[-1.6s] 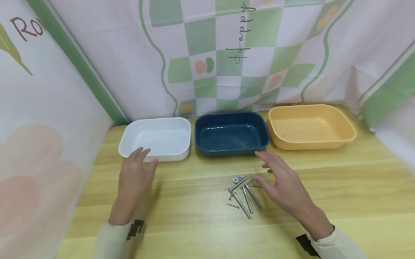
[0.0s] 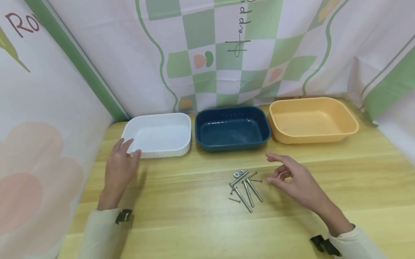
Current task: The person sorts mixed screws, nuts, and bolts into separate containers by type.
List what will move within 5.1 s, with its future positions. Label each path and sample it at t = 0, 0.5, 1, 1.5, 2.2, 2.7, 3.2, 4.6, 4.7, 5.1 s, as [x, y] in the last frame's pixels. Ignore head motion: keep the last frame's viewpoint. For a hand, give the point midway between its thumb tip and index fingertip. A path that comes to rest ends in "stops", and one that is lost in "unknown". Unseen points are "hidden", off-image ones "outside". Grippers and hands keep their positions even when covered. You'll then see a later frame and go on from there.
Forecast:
long silver bolt: [255, 190] [255, 190] [255, 190] [255, 190] [255, 190] [255, 190] [254, 187] [242, 176] [240, 174] [230, 169]
left hand: [143, 146] [138, 146] [136, 144] [135, 140] stops
right hand: [275, 166] [276, 170] [278, 177] [273, 183] [263, 187] [261, 187] [264, 187] [251, 179] [250, 177] [240, 170]

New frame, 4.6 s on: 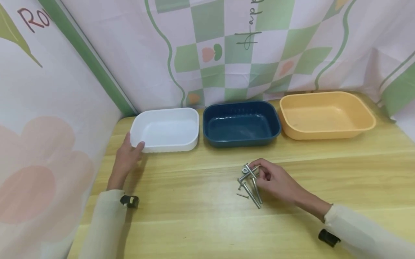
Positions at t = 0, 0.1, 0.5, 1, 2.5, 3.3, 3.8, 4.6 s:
long silver bolt: [252, 173] [250, 171] [239, 165] [222, 156] [182, 136] [171, 139] [148, 133] [148, 133]
right hand: [260, 175] [258, 174] [249, 167] [233, 156] [194, 136] [193, 135] [201, 142] [221, 157]

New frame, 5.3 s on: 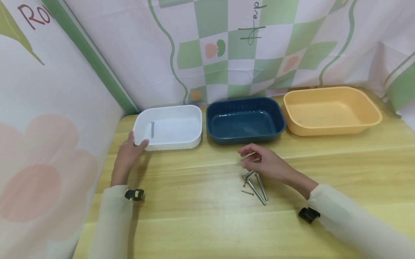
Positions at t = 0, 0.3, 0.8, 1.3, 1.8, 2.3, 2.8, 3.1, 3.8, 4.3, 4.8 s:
long silver bolt: [262, 188] [262, 188] [262, 188] [262, 188] [262, 188] [262, 188] [262, 188] [262, 183] [263, 181] [254, 176] [238, 173]
right hand: [249, 158] [257, 159] [277, 165] [283, 170] [277, 176] [269, 178] [266, 180] [269, 179] [270, 179] [262, 176] [245, 171]

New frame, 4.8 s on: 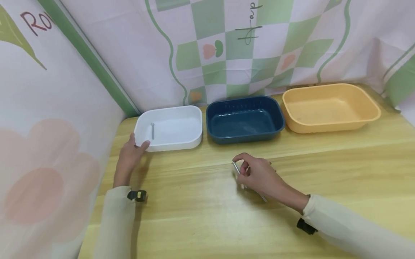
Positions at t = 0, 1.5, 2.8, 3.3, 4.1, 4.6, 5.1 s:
long silver bolt: [239, 171] [213, 152] [198, 145] [193, 137] [187, 131] [187, 129] [180, 134]
right hand: [246, 169] [219, 147] [205, 141] [199, 134] [195, 128] stops

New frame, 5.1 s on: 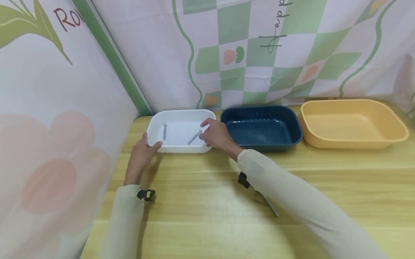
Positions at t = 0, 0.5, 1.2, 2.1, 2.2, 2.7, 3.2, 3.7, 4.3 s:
long silver bolt: [195, 137] [173, 134] stops
right hand: [210, 131] [212, 135] [225, 146] [249, 155] [252, 155] [267, 160] [285, 169] [291, 174] [288, 183]

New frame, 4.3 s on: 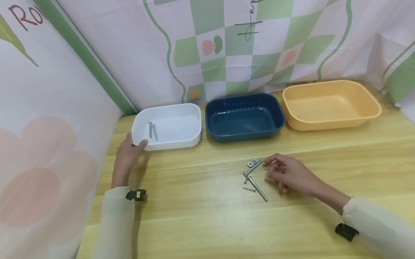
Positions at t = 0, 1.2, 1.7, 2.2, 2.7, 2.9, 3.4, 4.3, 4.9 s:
long silver bolt: [259, 189] [259, 189] [259, 189] [261, 186] [261, 184] [260, 184] [255, 179] [228, 158] [208, 144]
right hand: [274, 169] [264, 179] [262, 182] [266, 182] [266, 181] [265, 180] [261, 176] [234, 157] [216, 143]

